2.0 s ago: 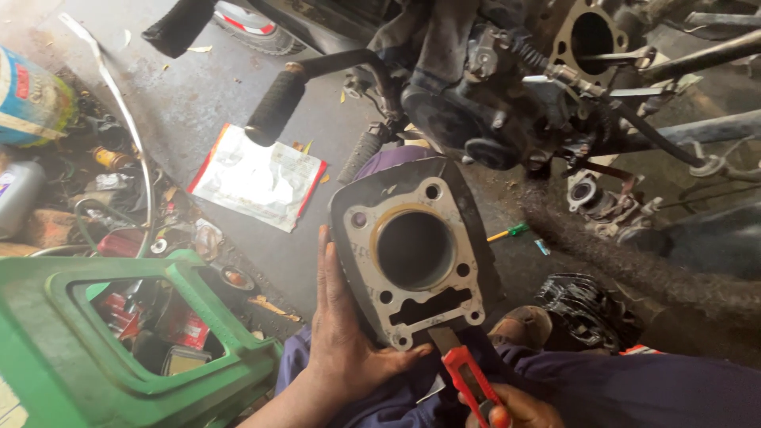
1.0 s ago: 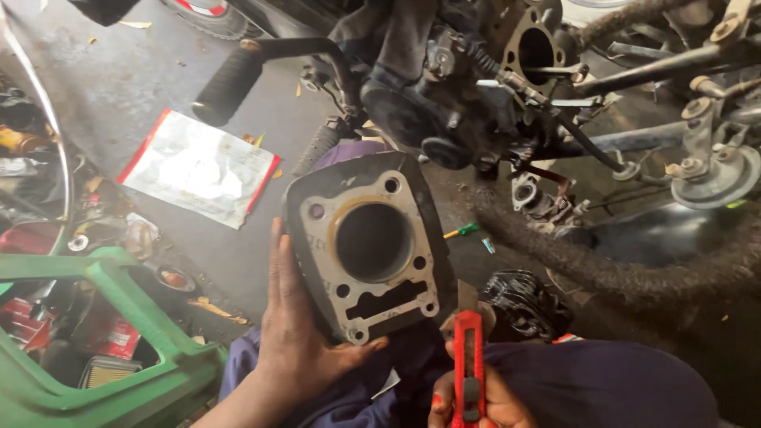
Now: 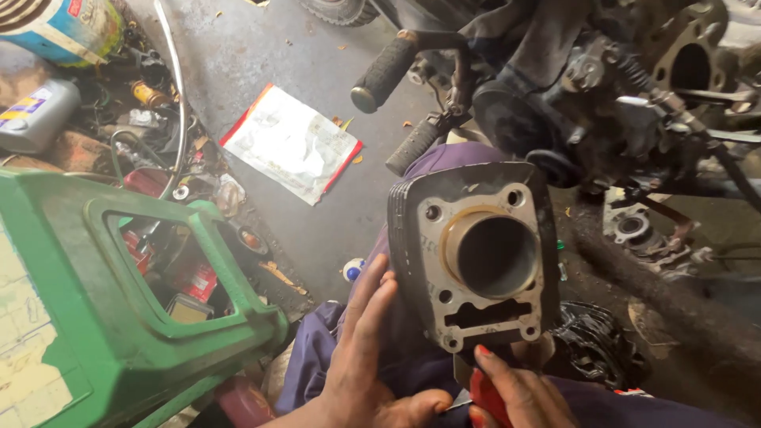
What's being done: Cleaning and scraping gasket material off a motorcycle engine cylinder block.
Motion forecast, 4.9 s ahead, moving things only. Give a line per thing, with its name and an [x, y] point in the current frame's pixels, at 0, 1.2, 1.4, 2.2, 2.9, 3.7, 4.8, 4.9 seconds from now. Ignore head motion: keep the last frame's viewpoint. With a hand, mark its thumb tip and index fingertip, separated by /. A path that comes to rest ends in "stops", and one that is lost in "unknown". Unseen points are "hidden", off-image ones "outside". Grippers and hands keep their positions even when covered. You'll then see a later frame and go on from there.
motorcycle engine cylinder block: [478, 252] [463, 263] [461, 262] [462, 264] [464, 265] [468, 264] stops
red utility knife: [482, 389] [466, 383] [465, 378] [468, 385] [471, 388] [471, 387] [475, 375] [472, 381]
left hand: [448, 402]/[384, 280] [444, 390]/[387, 276] [445, 383]/[387, 275] [443, 393]/[390, 277] [445, 389]/[395, 275] [447, 387]/[399, 273] stops
right hand: [476, 399]/[486, 353] [473, 408]/[474, 369] [469, 400]/[472, 360] [474, 409]/[475, 367] [479, 412]/[481, 374] [478, 410]/[481, 376] [480, 402]/[482, 361] [479, 409]/[482, 367]

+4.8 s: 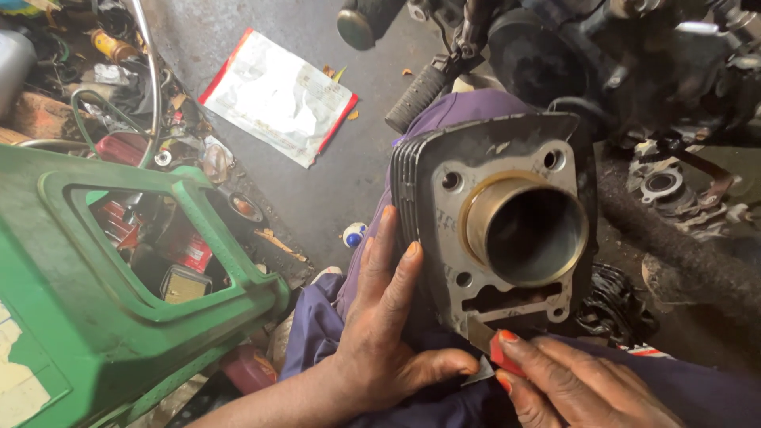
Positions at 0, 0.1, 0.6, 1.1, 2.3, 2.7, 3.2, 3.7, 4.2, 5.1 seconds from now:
right hand: [508, 382]/[510, 337] [507, 389]/[509, 343] [504, 389]/[509, 349] [502, 388]/[509, 342] [510, 391]/[517, 349] [516, 388]/[523, 351] [506, 393]/[516, 351] [506, 395]/[511, 346] [508, 387]/[512, 344] [514, 380]/[514, 336]

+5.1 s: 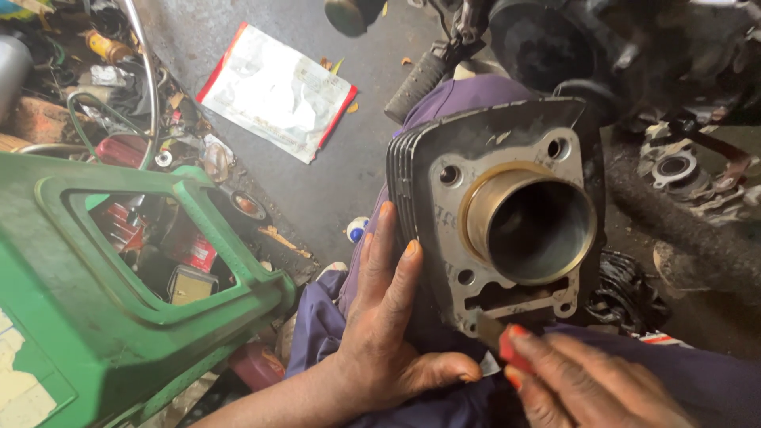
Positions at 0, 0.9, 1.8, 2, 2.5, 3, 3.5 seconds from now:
motorcycle engine cylinder block: [502, 221] [493, 221] [489, 228] [493, 232] [489, 228] stops
red utility knife: [512, 348] [558, 340] [556, 320] [563, 332] [557, 326] stops
left hand: [476, 381]/[412, 246] [474, 377]/[406, 246] [471, 379]/[402, 257] [470, 377]/[403, 261] [470, 378]/[405, 252] [468, 370]/[402, 249] [469, 365]/[401, 248]
right hand: [520, 377]/[520, 332] [536, 370]/[515, 340] [531, 366]/[504, 329] [540, 377]/[511, 342] [540, 373]/[507, 335] [532, 370]/[505, 331] [528, 367]/[504, 329]

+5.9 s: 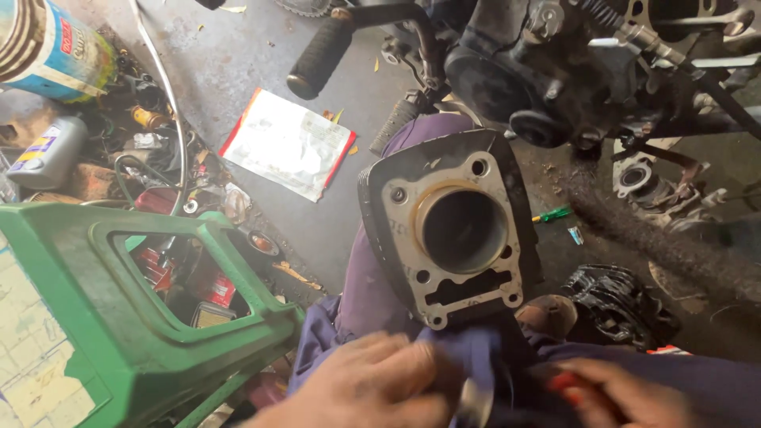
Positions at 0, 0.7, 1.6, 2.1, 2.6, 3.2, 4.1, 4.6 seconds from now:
red utility knife: [566, 385] [583, 400] [443, 355] [524, 396] [473, 335] [458, 329] stops
left hand: outside/[420, 419] [398, 396]/[399, 387] [401, 400]/[414, 327] [426, 384]/[434, 328] [432, 331]/[348, 215] [423, 320]/[350, 215] stops
right hand: [572, 388]/[567, 365] [587, 399]/[589, 380] [437, 372]/[431, 332] [569, 374]/[553, 336] [468, 349]/[470, 311] [456, 349]/[452, 310] [466, 348]/[459, 311] [465, 344]/[461, 307]

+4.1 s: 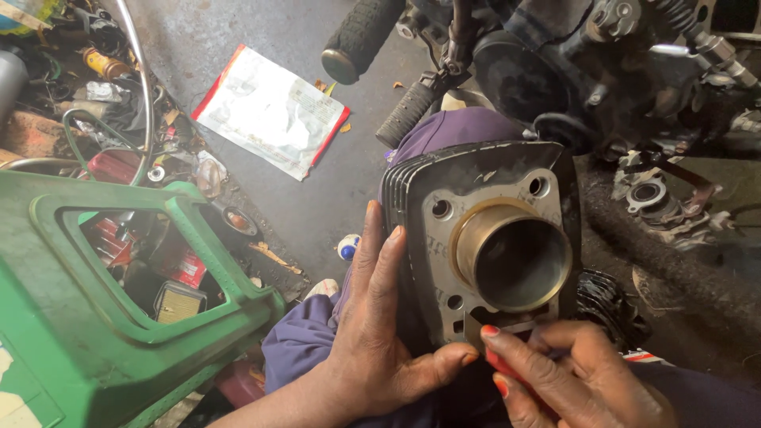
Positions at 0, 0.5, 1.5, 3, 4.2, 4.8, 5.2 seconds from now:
motorcycle engine cylinder block: [487, 248] [488, 247] [485, 246] [486, 243] [487, 242] [502, 244] [499, 248]
red utility knife: [499, 360] [500, 357] [513, 360] [520, 354] [520, 351] [511, 352] [544, 336]
left hand: [468, 356]/[391, 228] [469, 357]/[392, 227] [467, 357]/[388, 227] [477, 333]/[388, 225] [477, 336]/[387, 228] [475, 353]/[395, 235] [472, 355]/[396, 242]
right hand: [502, 377]/[498, 337] [502, 374]/[500, 332] [502, 365]/[499, 321] [504, 365]/[501, 321] [503, 364]/[498, 319] [506, 375]/[491, 330] [520, 374]/[494, 330]

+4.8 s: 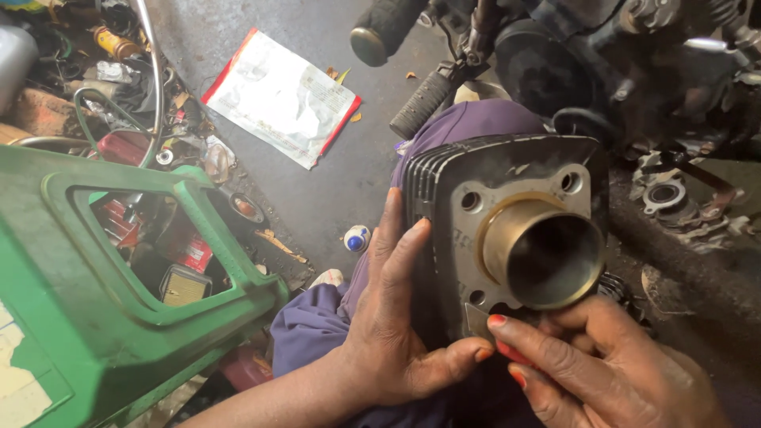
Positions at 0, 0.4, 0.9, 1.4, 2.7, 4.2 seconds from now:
red utility knife: [517, 348] [551, 334] [553, 328] [553, 329] [523, 337] [519, 330]
right hand: [511, 371]/[498, 326] [525, 371]/[500, 327] [522, 365]/[499, 322] [519, 362]/[496, 318] [518, 367]/[508, 326] [520, 353]/[513, 315]

